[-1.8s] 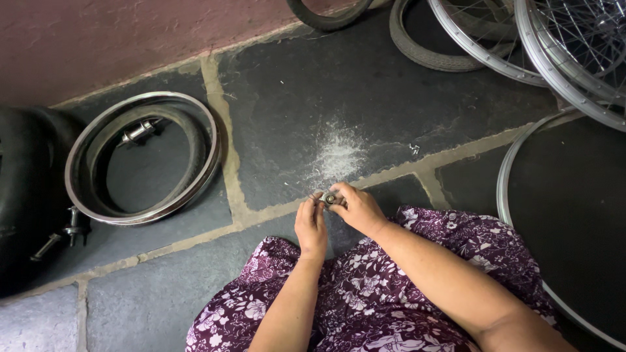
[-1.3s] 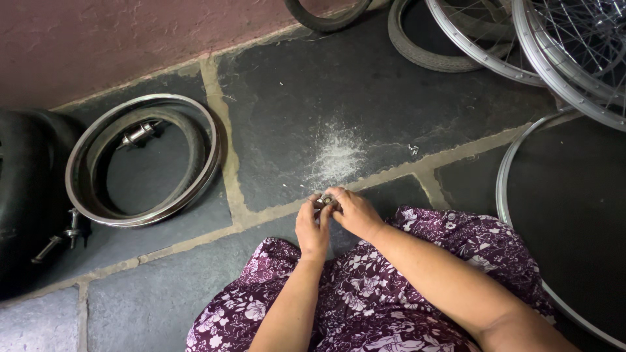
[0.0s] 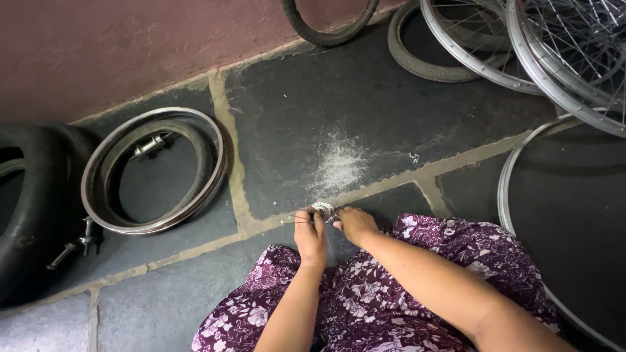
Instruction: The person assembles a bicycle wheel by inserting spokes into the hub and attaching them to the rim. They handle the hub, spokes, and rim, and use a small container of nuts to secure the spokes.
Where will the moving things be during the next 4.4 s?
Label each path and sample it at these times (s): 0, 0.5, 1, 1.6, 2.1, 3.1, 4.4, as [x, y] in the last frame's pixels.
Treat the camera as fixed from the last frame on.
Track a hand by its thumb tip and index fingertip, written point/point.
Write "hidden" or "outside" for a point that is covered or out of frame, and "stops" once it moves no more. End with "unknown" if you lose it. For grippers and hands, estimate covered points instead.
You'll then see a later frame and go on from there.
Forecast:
metal wheel hub with a few spokes: [324, 212] [325, 210] [329, 211] [349, 208] [364, 194] [375, 202] [346, 236]
large bare silver rim: [602, 235] [602, 235] [602, 235] [602, 235] [602, 235] [602, 235] outside
left hand: [317, 213]/[314, 211] [324, 215]/[321, 209] [334, 213]/[330, 201] [346, 211]/[350, 209] [356, 207]/[356, 193] [357, 214]/[352, 194] [338, 227]/[313, 211]
right hand: [335, 224]/[340, 218] [331, 222]/[339, 210] [335, 220]/[338, 220] [350, 219]/[343, 199] [349, 208]/[347, 201] [354, 205]/[349, 205] [553, 287]/[543, 266]

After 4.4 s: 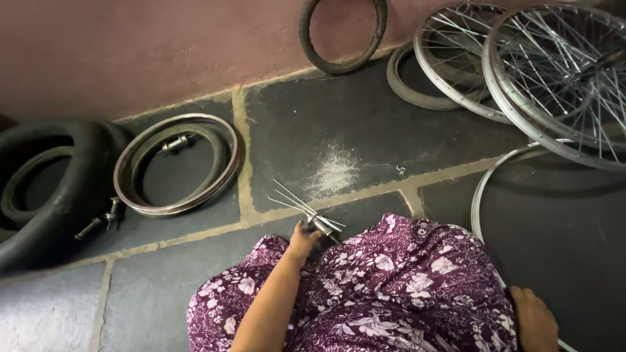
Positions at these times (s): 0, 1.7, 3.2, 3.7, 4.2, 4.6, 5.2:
metal wheel hub with a few spokes: [322, 226] [333, 231] [333, 231] [336, 219] [327, 201] [340, 208] [389, 190]
large bare silver rim: [582, 254] [502, 123] [266, 126] [263, 93] [261, 79] [270, 81] [275, 82]
left hand: [323, 227]/[303, 214] [314, 239]/[311, 226] [273, 37]/outside [239, 44]/outside [236, 33]/outside [247, 36]/outside [248, 40]/outside
right hand: [515, 299]/[508, 279] outside [274, 167]/[270, 139] [335, 218]/[341, 192] [325, 217]/[319, 188] [335, 203]/[333, 197] [381, 196]/[375, 183]

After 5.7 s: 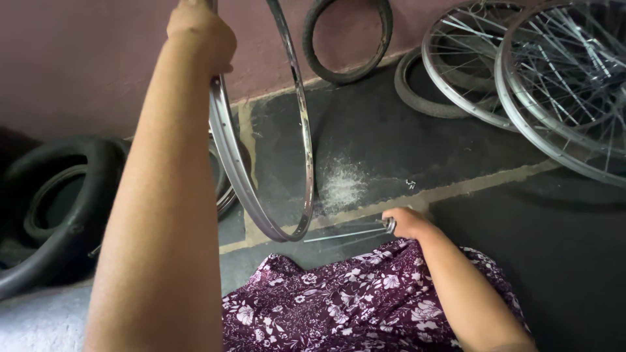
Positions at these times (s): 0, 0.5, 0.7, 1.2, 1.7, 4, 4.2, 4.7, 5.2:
metal wheel hub with a few spokes: [394, 226] [415, 203] [413, 196] [426, 187] [421, 188] [414, 188] [411, 188] [429, 179] [402, 201]
large bare silver rim: [257, 98] [247, 92] [244, 91] [245, 93] [247, 94] hidden hidden hidden [259, 93]
left hand: [228, 59]/outside [223, 16]/[225, 23] [219, 10]/[226, 15] [219, 17]/[225, 19] [223, 14]/[231, 12] unknown
right hand: [386, 225]/[376, 219] [399, 211]/[395, 193] [395, 201]/[397, 184] [408, 189]/[417, 171] [405, 195]/[409, 170] [401, 199]/[399, 171] [397, 199]/[397, 174] [416, 179]/[426, 152] [392, 186]/[397, 179]

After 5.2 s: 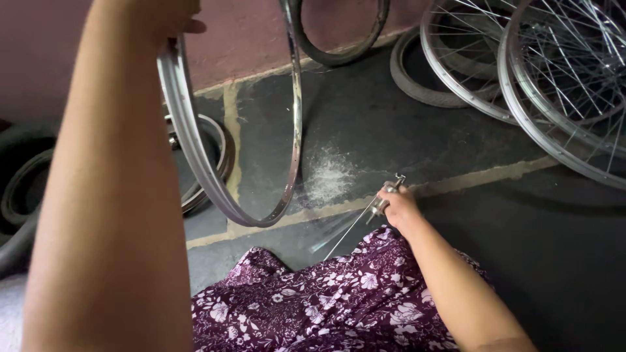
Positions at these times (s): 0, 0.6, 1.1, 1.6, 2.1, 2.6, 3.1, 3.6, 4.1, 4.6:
metal wheel hub with a few spokes: [384, 198] [370, 207] stops
large bare silver rim: [229, 78] [171, 113] [208, 177] [220, 176] [217, 182] stops
bundle of silver spokes: hidden hidden hidden hidden [246, 347] outside outside outside [204, 256] [308, 272]
left hand: outside [87, 88]/[52, 65] [140, 217]/[139, 207] [160, 220]/[153, 222] [184, 295]/[178, 271] outside outside [151, 335]/outside [170, 224]/[178, 233] [252, 243]/[253, 253]
right hand: [374, 183]/[380, 175] [367, 199]/[368, 190] [374, 192]/[373, 186] [377, 192]/[376, 188] [382, 194]/[384, 184] [399, 229]/[399, 214] [398, 231]/[398, 219] [397, 236]/[394, 224] [292, 294]/[292, 257] [262, 315]/[271, 265]

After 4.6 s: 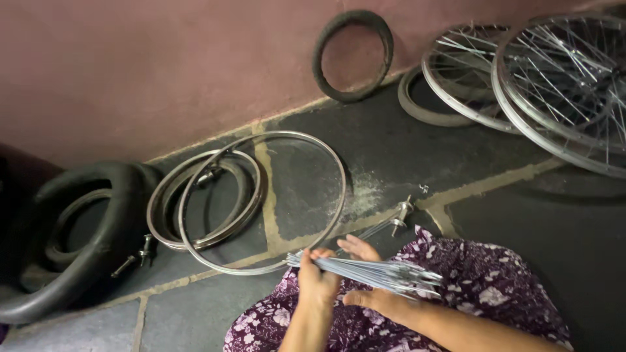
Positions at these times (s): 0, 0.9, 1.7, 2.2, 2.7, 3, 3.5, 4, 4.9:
bundle of silver spokes: [362, 273] [464, 200] [489, 205] stops
left hand: [306, 250]/[311, 257] [270, 316]/[258, 304] [271, 305]/[268, 301] [268, 312]/[266, 306] [267, 314]/[260, 306] [210, 325]/[198, 322] [206, 351]/[190, 349] [209, 350]/[189, 345] [359, 270]/[349, 257]
right hand: [348, 291]/[347, 250] [478, 177]/[467, 182] [510, 188]/[499, 183] [498, 182]/[481, 175] [454, 196]/[454, 191] [440, 216]/[437, 207] [434, 218]/[433, 210] [431, 218]/[431, 209] [378, 275]/[368, 242]

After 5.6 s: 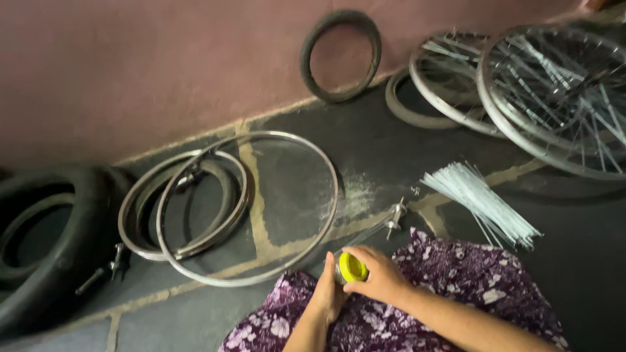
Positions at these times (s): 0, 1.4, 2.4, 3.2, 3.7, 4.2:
small clear container of nuts: [341, 271] [344, 276] [344, 277] [340, 279] [347, 278] [438, 194]
yellow container lid: [353, 267] [354, 271] [449, 212] [559, 296] stops
left hand: [328, 254]/[354, 259] [332, 258]/[348, 267] [335, 258]/[349, 263] [338, 259]/[352, 263] stops
right hand: [347, 288]/[346, 247] [359, 288]/[343, 263] [453, 228]/[453, 207] [445, 251]/[448, 223] [349, 300]/[339, 256] [437, 208]/[434, 178]

